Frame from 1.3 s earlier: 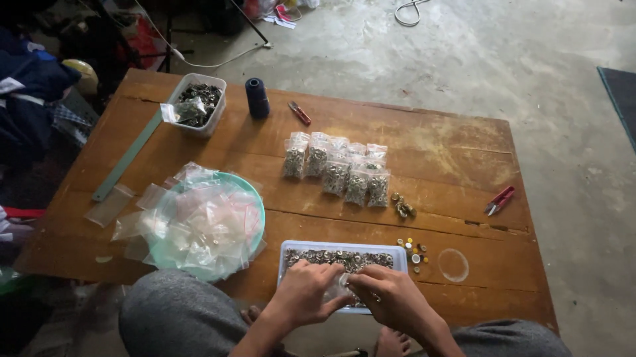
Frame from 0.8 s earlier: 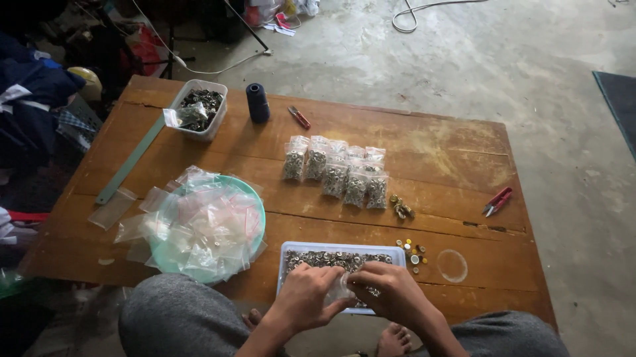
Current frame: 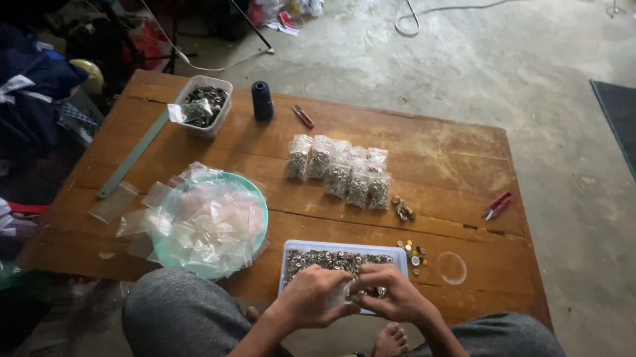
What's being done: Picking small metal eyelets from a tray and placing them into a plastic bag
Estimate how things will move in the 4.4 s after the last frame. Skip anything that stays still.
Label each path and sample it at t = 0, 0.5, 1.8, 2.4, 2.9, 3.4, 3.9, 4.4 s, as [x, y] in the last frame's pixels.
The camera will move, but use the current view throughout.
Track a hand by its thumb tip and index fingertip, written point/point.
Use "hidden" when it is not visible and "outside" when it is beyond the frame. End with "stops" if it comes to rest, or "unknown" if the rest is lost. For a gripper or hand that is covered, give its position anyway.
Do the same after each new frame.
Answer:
small clear plastic zip bag: [341, 294] [344, 293] [340, 289] [340, 273] [330, 259] [321, 257] [330, 259] [338, 263]
left hand: [358, 309]/[349, 286] [359, 308]/[347, 282] [354, 297]/[345, 278] [358, 286]/[349, 257] [347, 263]/[341, 249] [337, 259]/[331, 244] [346, 262]/[344, 250] [352, 267]/[349, 258]
right hand: [352, 297]/[350, 297] [369, 287]/[371, 291] [351, 284]/[355, 282] [391, 348]/[393, 331] unknown

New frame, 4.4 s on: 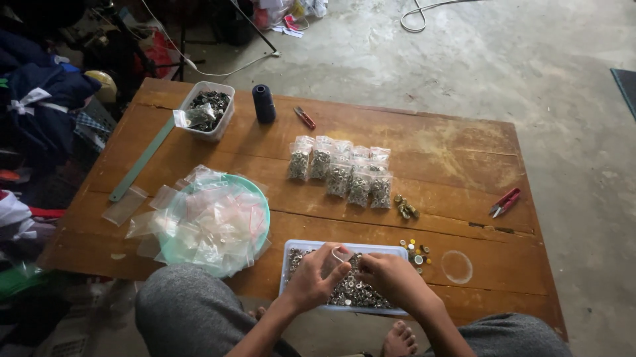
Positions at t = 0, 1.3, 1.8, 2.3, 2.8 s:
small clear plastic zip bag: [336, 262] [340, 268] stops
left hand: [349, 265]/[348, 256] [354, 276]/[346, 262] [355, 279]/[348, 264] stops
right hand: [356, 279]/[369, 273] [350, 284]/[350, 273] [362, 263]/[367, 261] [356, 268]/[358, 265] [353, 270]/[359, 267]

